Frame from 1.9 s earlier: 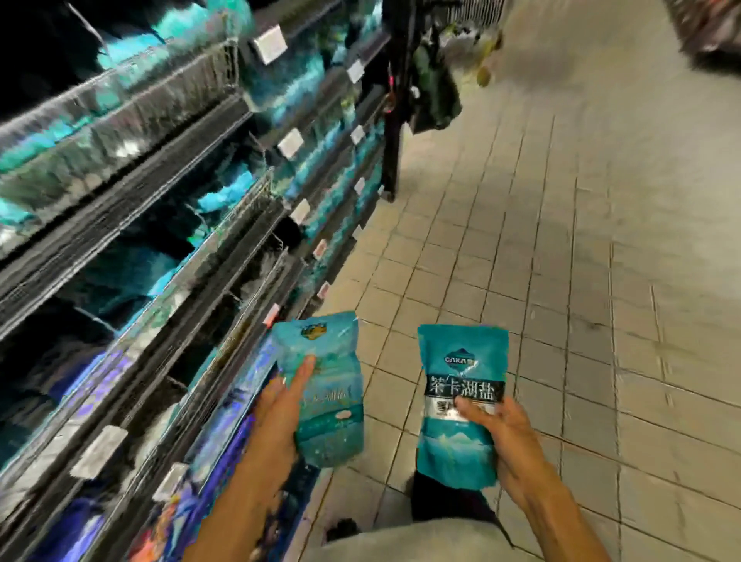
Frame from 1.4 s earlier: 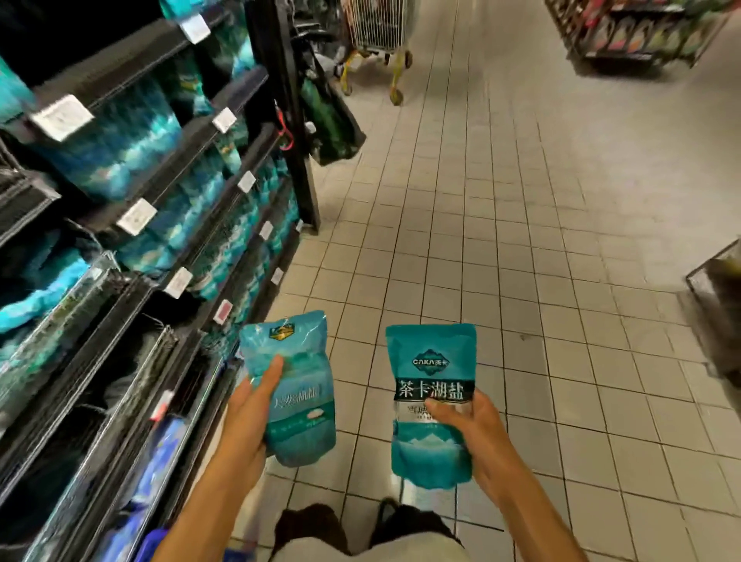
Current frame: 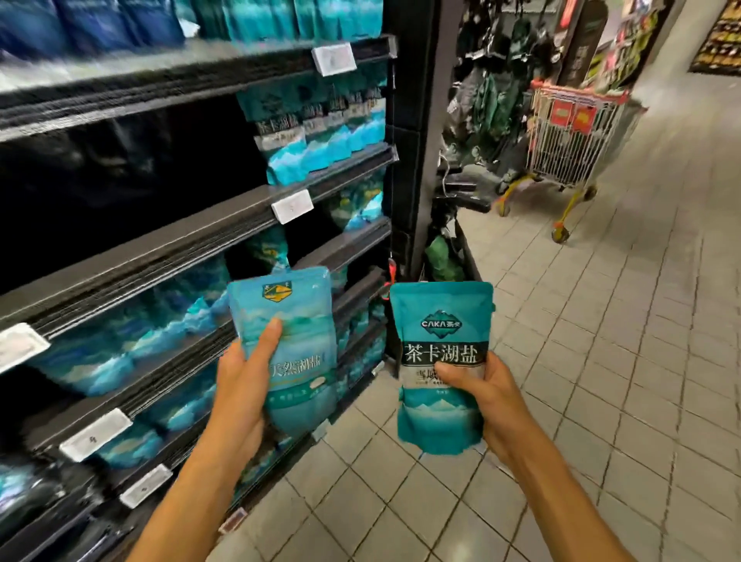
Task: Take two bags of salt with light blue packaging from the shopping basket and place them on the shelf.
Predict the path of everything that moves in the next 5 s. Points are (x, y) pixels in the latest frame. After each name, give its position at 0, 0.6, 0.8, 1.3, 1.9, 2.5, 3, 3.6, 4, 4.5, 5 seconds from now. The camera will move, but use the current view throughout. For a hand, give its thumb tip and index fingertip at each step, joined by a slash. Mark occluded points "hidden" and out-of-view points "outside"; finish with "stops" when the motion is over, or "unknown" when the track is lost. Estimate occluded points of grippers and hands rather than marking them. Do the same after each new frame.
teal CAKA salt bag with black band: (441, 365) (290, 243) (260, 208) (251, 198) (274, 194) (274, 194) (274, 194) (274, 194) hidden hidden hidden
light blue salt bag: (289, 350) (147, 222) (156, 195) (202, 158) (234, 156) (159, 177) outside outside outside hidden hidden
left hand: (278, 321)/(290, 319) (127, 203)/(133, 201) (139, 165)/(150, 172) (189, 142)/(204, 149) (224, 140)/(234, 152) (138, 157)/(132, 157) outside outside outside outside outside
right hand: (437, 372)/(440, 348) (267, 217)/(265, 203) (236, 183)/(234, 171) (226, 180)/(236, 162) (262, 188)/(289, 160) (166, 227)/(159, 197) (11, 264)/(60, 251) outside/(4, 284) (84, 338)/(83, 346) (225, 527)/(234, 519) outside

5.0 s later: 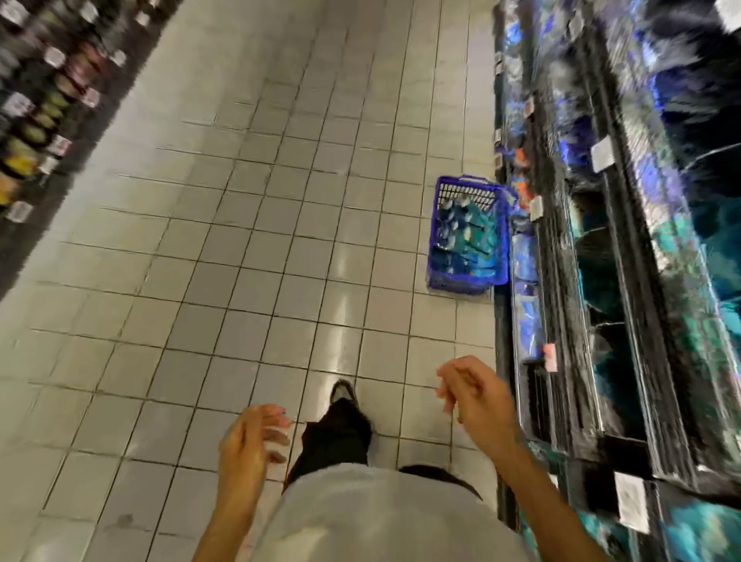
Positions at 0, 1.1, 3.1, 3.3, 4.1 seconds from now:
light blue salt bag: hidden hidden (474, 238) (470, 240) (466, 204)
light blue salt bag: hidden hidden hidden (471, 218) (463, 181)
left hand: (261, 411)/(282, 415) (358, 94)/(370, 107) unknown
right hand: (446, 374)/(440, 381) (491, 112)/(487, 113) (473, 230)/(474, 238) (464, 232)/(466, 241) (457, 197)/(464, 208)

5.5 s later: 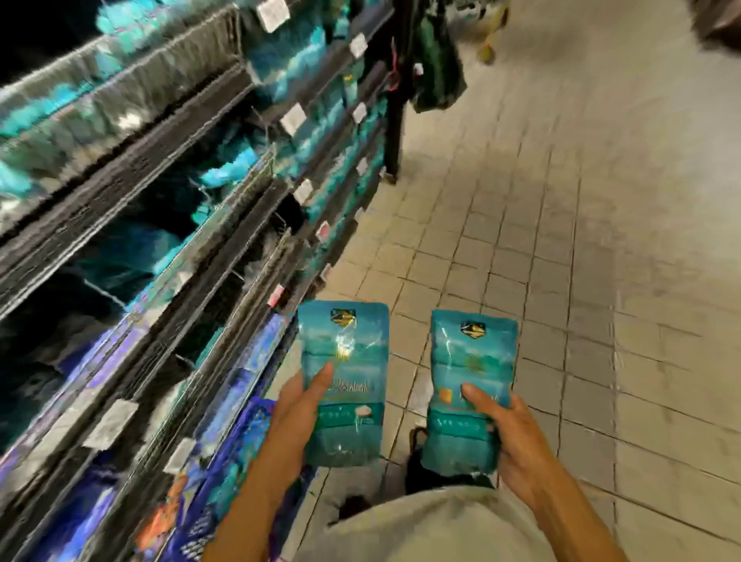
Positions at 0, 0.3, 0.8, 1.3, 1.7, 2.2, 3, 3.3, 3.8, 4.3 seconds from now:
light blue salt bag: (469, 392) (577, 348) (618, 226) (552, 76) (484, 0) outside outside outside outside outside
light blue salt bag: (344, 382) (465, 296) (511, 193) (474, 60) outside outside outside outside outside outside
left hand: (328, 366)/(326, 359) (444, 288)/(442, 287) (488, 194)/(498, 194) (459, 66)/(463, 75) (407, 4)/(407, 12) outside outside outside outside outside
right hand: (460, 395)/(459, 381) (567, 349)/(556, 343) (608, 232)/(600, 232) (544, 88)/(544, 89) (479, 15)/(475, 15) outside outside outside outside outside

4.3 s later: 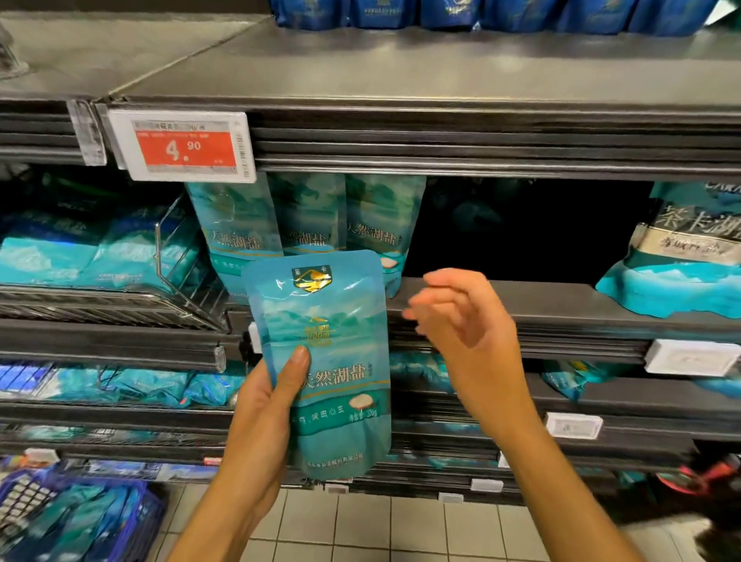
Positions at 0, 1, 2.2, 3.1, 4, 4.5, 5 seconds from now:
light blue salt bag: (326, 364) (487, 239) (438, 237) (438, 235) hidden hidden hidden
left hand: (301, 353)/(322, 336) (316, 312)/(345, 325) (283, 334)/(306, 341) (260, 355)/(287, 365) outside outside outside
right hand: (416, 308)/(425, 284) (470, 240)/(485, 236) (417, 268)/(437, 269) (459, 308)/(485, 278) outside outside outside

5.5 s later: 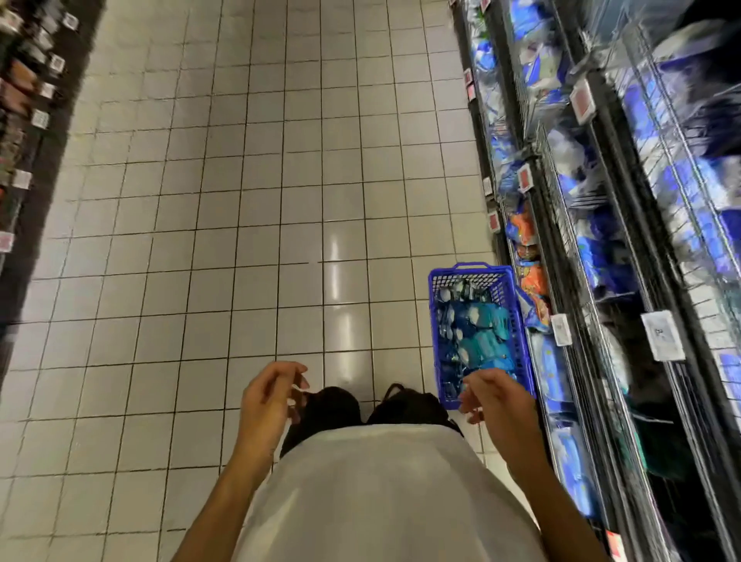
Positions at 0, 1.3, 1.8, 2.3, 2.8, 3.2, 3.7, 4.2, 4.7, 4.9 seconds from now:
light blue salt bag: hidden (483, 343) (476, 352) (461, 353) (473, 334) (520, 356) (484, 525) outside outside hidden
light blue salt bag: hidden (489, 317) (477, 318) (463, 320) (452, 284) (506, 270) (563, 401) outside outside outside
right hand: (471, 381)/(465, 388) (481, 353)/(481, 362) (481, 343)/(497, 376) (457, 350)/(459, 350) (466, 333)/(467, 330) (518, 349)/(529, 345) outside/(515, 528) outside outside unknown

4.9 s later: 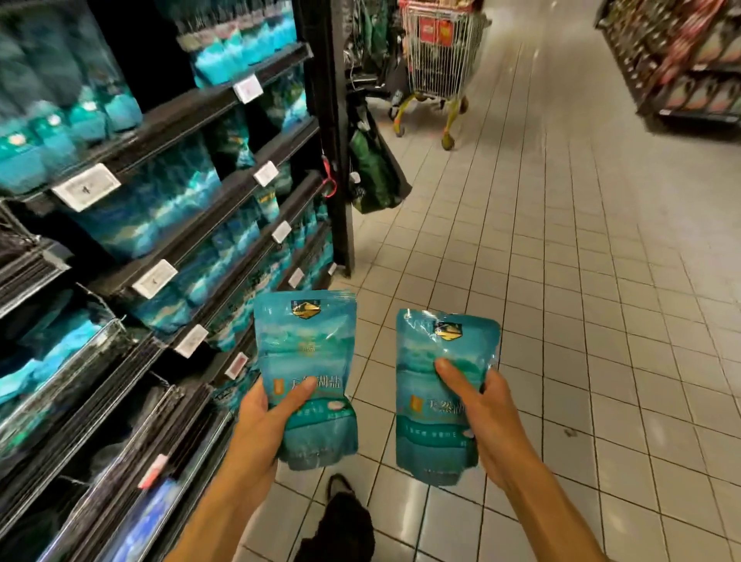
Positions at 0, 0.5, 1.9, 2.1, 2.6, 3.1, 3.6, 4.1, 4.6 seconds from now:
light blue salt bag: (442, 394) (384, 186) (166, 64) (142, 66) (124, 75) (128, 57) stops
light blue salt bag: (308, 379) (289, 197) (137, 131) (137, 136) (142, 133) (198, 91) (190, 56) (148, 73) (153, 73)
left hand: (313, 386)/(309, 366) (294, 197)/(289, 189) (146, 130)/(129, 128) (149, 134)/(127, 137) (154, 135)/(133, 132) (208, 89)/(185, 97) (165, 113)/(176, 110) (159, 163)/(176, 148) (152, 163)/(168, 155)
right hand: (440, 368)/(434, 357) (384, 170)/(384, 170) (142, 36)/(156, 39) (114, 33)/(123, 22) (96, 54)/(96, 54) (199, 88)/(186, 88) (178, 47)/(184, 50) (131, 58)/(132, 59) (159, 87)/(176, 86)

